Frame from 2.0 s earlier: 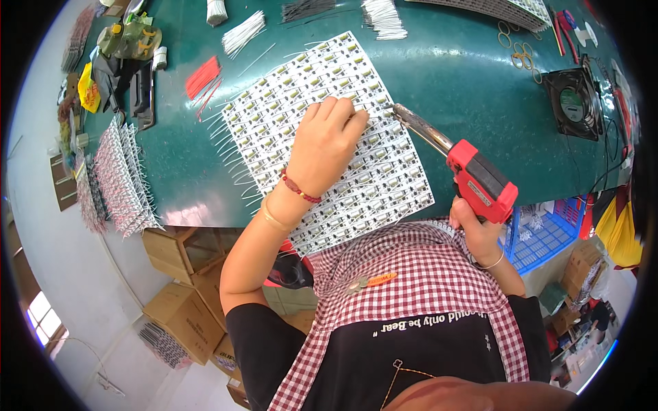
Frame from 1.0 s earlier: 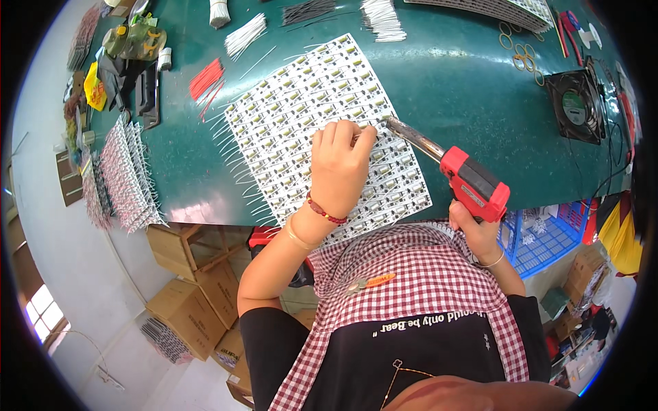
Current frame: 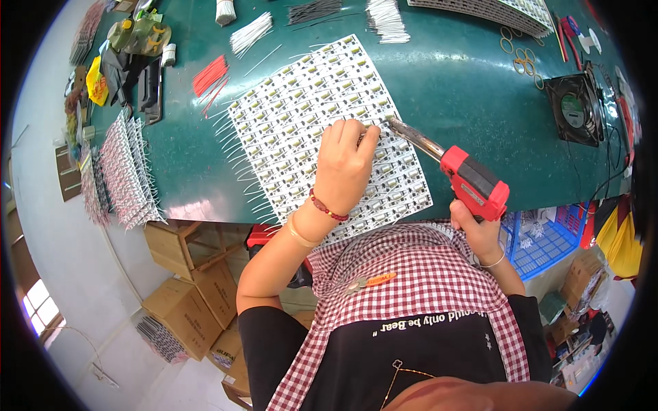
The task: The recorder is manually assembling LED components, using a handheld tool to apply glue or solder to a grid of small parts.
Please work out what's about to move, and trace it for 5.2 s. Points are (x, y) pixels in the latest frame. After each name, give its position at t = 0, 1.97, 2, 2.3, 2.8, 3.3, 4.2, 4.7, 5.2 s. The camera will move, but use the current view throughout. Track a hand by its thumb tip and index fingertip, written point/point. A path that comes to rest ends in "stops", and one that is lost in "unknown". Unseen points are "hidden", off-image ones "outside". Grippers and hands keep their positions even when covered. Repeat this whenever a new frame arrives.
red soldering gun: (470, 181) (483, 176) (483, 176) (479, 175) (522, 162) (547, 172) (579, 210) (577, 186) (579, 141)
left hand: (362, 144)/(375, 131) (363, 141)/(373, 130) (364, 141)/(373, 130) (365, 139)/(373, 131) (360, 63)/(357, 63) (402, 61)/(404, 53) unknown
right hand: (450, 205)/(453, 185) (463, 198)/(464, 178) (463, 198)/(464, 177) (457, 198)/(463, 186) (502, 180)/(501, 161) (528, 185)/(525, 169) (559, 214)/(556, 192) (561, 194)/(555, 175) (569, 148)/(558, 130)

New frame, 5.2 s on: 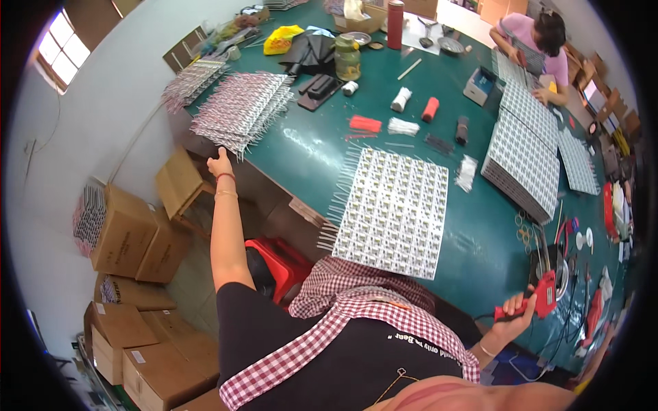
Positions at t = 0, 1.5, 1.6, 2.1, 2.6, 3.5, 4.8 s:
red soldering gun: (545, 294) (550, 275) (550, 268) (549, 283) (555, 287) (553, 284) (532, 331)
stack of panels with red and white wires: (242, 110) (242, 107) (248, 103) (248, 87) stops
black phone: (320, 91) (320, 91) (320, 91) (320, 91) (320, 91) (336, 89) (336, 85)
left hand: (220, 146)/(215, 155) (212, 122)/(204, 124) (218, 118)/(209, 122) (227, 101)/(212, 96) (269, 95)/(269, 79) (343, 107)/(327, 83) (342, 104)/(326, 92)
right hand: (536, 297)/(533, 285) (544, 275)/(539, 266) (545, 269)/(539, 261) (543, 282)/(539, 274) (545, 290)/(544, 277) (540, 289)/(537, 276) (523, 330)/(522, 319)

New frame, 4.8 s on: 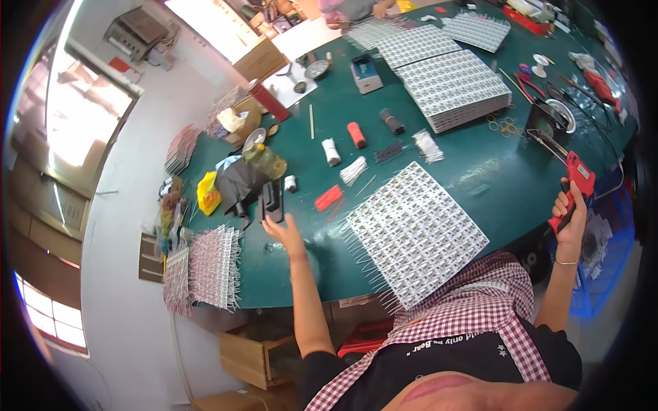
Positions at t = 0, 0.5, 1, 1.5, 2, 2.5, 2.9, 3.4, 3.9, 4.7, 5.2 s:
red soldering gun: (579, 174) (534, 128) (569, 166) (568, 167) (551, 160) (556, 173) (555, 164) (564, 167) (580, 183) (560, 175) (545, 165)
white circuit panel with white wires: (416, 232) (416, 232) (416, 232) (410, 252) (305, 307) (275, 271) stops
white circuit panel: (450, 82) (450, 82) (450, 82) (450, 82) (450, 82) (450, 82) (450, 82) (450, 82) (436, 103) (468, 230) (474, 226)
left hand: (287, 214)/(266, 217) (375, 307)/(393, 292) (408, 315)/(424, 292) (422, 306)/(421, 294) (303, 357)/(293, 342) (282, 298)/(269, 315) (280, 304)/(261, 316) (417, 110)/(392, 108) (397, 128)/(389, 118) (414, 196)/(413, 187) (418, 181)/(412, 172)
right hand: (574, 182)/(565, 178) (532, 141)/(518, 140) (565, 175)/(554, 172) (564, 177)/(553, 174) (549, 173)/(537, 170) (552, 184)/(540, 182) (552, 175)/(540, 173) (562, 181)/(549, 176) (576, 195)/(566, 189) (561, 191)/(546, 187) (548, 174)/(532, 172)

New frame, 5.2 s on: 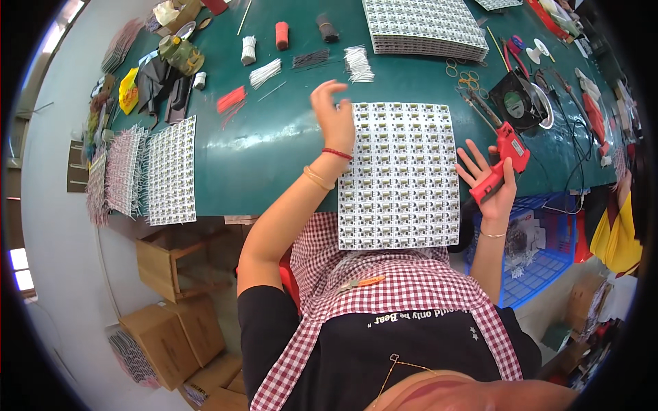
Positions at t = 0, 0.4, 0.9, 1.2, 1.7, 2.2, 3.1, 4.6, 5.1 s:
red soldering gun: (511, 149) (508, 146) (497, 125) (513, 116) (520, 141) (469, 167) (438, 199) (442, 212) (480, 231)
white circuit panel: (399, 175) (397, 175) (394, 163) (393, 154) stops
small bunch of white wires: hidden hidden (350, 76) (349, 74) (397, 128) (425, 196) (417, 216) (408, 230) (354, 238)
left hand: (345, 100)/(341, 87) (360, 83)/(355, 82) (354, 91)/(356, 86) (350, 90)/(353, 84) (392, 128)/(398, 134) (412, 199)/(420, 198) (408, 220)/(412, 213) (399, 234)/(404, 227) (349, 235)/(351, 231)
right hand: (511, 160)/(491, 147) (507, 158)/(488, 146) (498, 136)/(478, 130) (514, 129)/(493, 122) (510, 160)/(494, 145) (447, 190)/(443, 173) (415, 220)/(422, 206) (409, 237)/(414, 222) (445, 243)/(455, 220)

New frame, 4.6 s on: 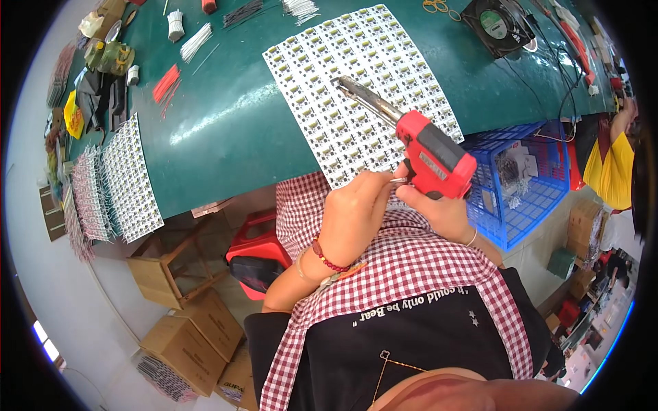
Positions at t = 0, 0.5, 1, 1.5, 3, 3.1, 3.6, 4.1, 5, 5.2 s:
red soldering gun: (434, 154) (479, 169) (503, 116) (461, 167) (459, 212) (458, 212) (462, 213) (464, 210) (456, 210) (462, 210)
white circuit panel: (362, 99) (362, 98) (363, 84) stops
small bunch of white wires: (398, 181) (336, 200) (350, 192) (332, 174) (348, 183) (348, 183) (348, 181) (348, 180) stops
left hand: (387, 187)/(392, 177) (330, 198)/(331, 192) (345, 192)/(350, 191) (324, 179)/(327, 171) (335, 197)/(344, 183) (334, 196)/(343, 182) unknown
right hand: (401, 189)/(403, 169) (441, 187)/(448, 160) (479, 138)/(472, 114) (448, 194)/(434, 173) (436, 237)/(438, 226) (435, 237)/(437, 225) (439, 237)/(440, 225) (440, 236)/(441, 228) (435, 234)/(437, 224) (436, 234)/(439, 223)

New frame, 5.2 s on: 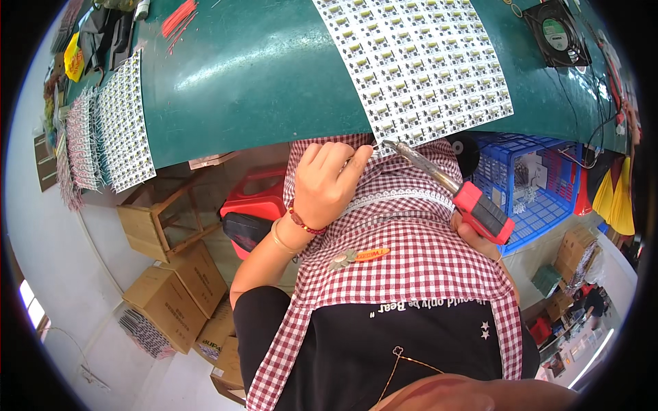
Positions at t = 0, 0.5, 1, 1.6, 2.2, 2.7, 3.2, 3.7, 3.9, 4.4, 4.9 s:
red soldering gun: (481, 211) (484, 210) (488, 203) (486, 202) (472, 202) (473, 206) (474, 199) (473, 201) (474, 202) stops
small bunch of white wires: (373, 149) (345, 154) (372, 165) (354, 158) (369, 139) (371, 137) stops
left hand: (350, 161)/(366, 151) (327, 161)/(335, 150) (362, 165)/(363, 159) (337, 162)/(343, 154) (355, 144)/(361, 136) (357, 144)/(363, 136) (349, 142)/(364, 131) stops

